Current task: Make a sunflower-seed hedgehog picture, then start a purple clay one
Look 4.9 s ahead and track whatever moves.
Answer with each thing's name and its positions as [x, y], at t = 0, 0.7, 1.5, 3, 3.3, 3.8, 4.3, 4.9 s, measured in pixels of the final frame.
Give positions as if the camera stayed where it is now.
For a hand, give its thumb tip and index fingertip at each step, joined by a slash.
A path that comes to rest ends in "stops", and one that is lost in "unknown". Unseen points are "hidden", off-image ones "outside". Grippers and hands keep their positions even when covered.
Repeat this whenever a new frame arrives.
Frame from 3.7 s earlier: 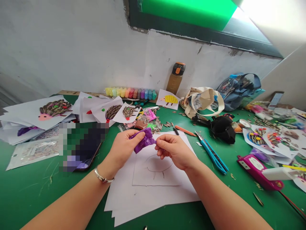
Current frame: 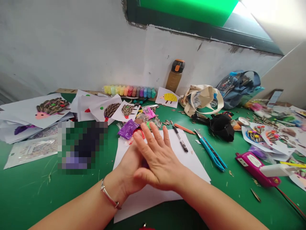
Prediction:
piece of purple clay: hidden [151, 146] [154, 141] [154, 140] [156, 142] [155, 143] [154, 139] [156, 145]
right hand: [132, 177]/[134, 136] [153, 149]/[149, 147] [151, 148]/[150, 139] [155, 141]/[154, 141] [153, 143]/[154, 146] [152, 148]/[151, 148] [155, 142]/[157, 145] [156, 140]/[157, 145]

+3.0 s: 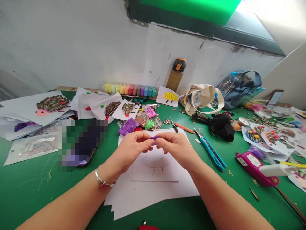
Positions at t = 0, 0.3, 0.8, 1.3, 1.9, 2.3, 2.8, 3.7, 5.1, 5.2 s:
piece of purple clay: [154, 139] [156, 140] [155, 141] [155, 138] [156, 143] [158, 144] [156, 142] [156, 144] [157, 142] [156, 141]
left hand: [158, 139]/[156, 143] [158, 137]/[154, 144] [155, 138]/[151, 144] [159, 140]/[157, 140] [157, 146]/[155, 136] [159, 141]/[158, 138] [156, 139]/[154, 144] [157, 144]/[157, 137] [159, 147]/[157, 151] [159, 145]/[156, 150]
right hand: [156, 139]/[154, 139] [154, 141]/[155, 144] [152, 146]/[151, 146] [156, 140]/[157, 144] [156, 138]/[157, 143] [157, 137]/[156, 142] [158, 135]/[159, 144] [156, 141]/[157, 141] [155, 143]/[156, 145] [155, 142]/[156, 144]

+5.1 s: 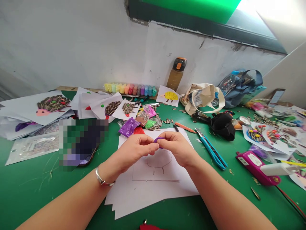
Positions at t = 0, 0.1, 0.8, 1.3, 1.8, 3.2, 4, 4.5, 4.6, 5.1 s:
piece of purple clay: [157, 141] [157, 141] [158, 146] [157, 142] [157, 144] [152, 158] stops
left hand: [159, 146]/[158, 150] [159, 144]/[156, 150] [159, 138]/[156, 148] [157, 140]/[155, 144] [156, 141]/[154, 149] [150, 151]/[154, 150] [149, 149]/[150, 153] [149, 152]/[151, 152] [149, 152]/[151, 152] [149, 148]/[152, 151]
right hand: [156, 142]/[157, 144] [156, 141]/[157, 144] [157, 139]/[159, 144] [157, 139]/[155, 135] [159, 140]/[158, 142] [158, 155]/[158, 161] [165, 162]/[153, 162] [166, 170]/[153, 168] [165, 171]/[153, 169] [162, 167]/[150, 168]

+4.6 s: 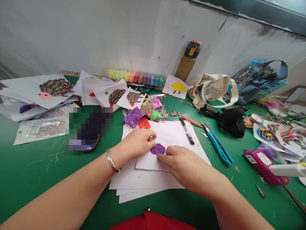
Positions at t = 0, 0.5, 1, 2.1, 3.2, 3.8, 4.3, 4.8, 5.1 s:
left hand: [154, 142]/[155, 142] [153, 138]/[156, 142] stops
right hand: [170, 162]/[157, 159] [166, 158]/[154, 158] [168, 157]/[155, 155] [164, 156]/[154, 157] [168, 150]/[157, 149] [171, 149]/[158, 147] [176, 149]/[160, 146] [174, 158]/[164, 162] [173, 156]/[161, 159]

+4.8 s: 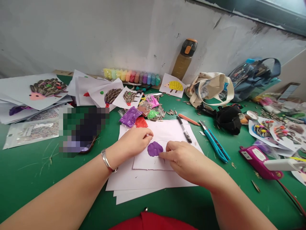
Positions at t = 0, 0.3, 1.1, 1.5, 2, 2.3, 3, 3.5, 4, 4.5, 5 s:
right hand: [171, 157]/[161, 162] [170, 155]/[158, 158] [167, 159]/[155, 161] [165, 157]/[152, 158] [173, 154]/[159, 158] [173, 155]/[163, 163] [176, 158]/[161, 162] [173, 160]/[163, 168] [177, 155]/[158, 155] [173, 150]/[158, 147] [173, 148]/[158, 147]

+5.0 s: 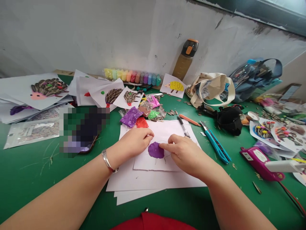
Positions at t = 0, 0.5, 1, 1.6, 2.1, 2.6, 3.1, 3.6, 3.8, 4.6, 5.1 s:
purple clay packet: [131, 117] [131, 117] [131, 117] [131, 117] [131, 117] [134, 116] [138, 110] [156, 136] [157, 135] [159, 144] [162, 140]
left hand: [150, 137]/[153, 142] [150, 136]/[153, 142] [150, 136]/[153, 142] [150, 137]/[153, 142] [150, 136]/[153, 141] [140, 119]/[139, 112] [141, 115]/[143, 113] [163, 131]/[164, 138] [165, 134]/[162, 138] [165, 143]/[162, 146] [166, 133]/[161, 132]
right hand: [174, 149]/[159, 147] [175, 146]/[159, 143] [172, 146]/[156, 143] [169, 147]/[154, 145] [171, 147]/[155, 144] [173, 140]/[162, 136] [172, 134]/[163, 130] [169, 134]/[164, 131] [168, 136]/[166, 137] [170, 141]/[171, 144] [169, 137]/[172, 140]

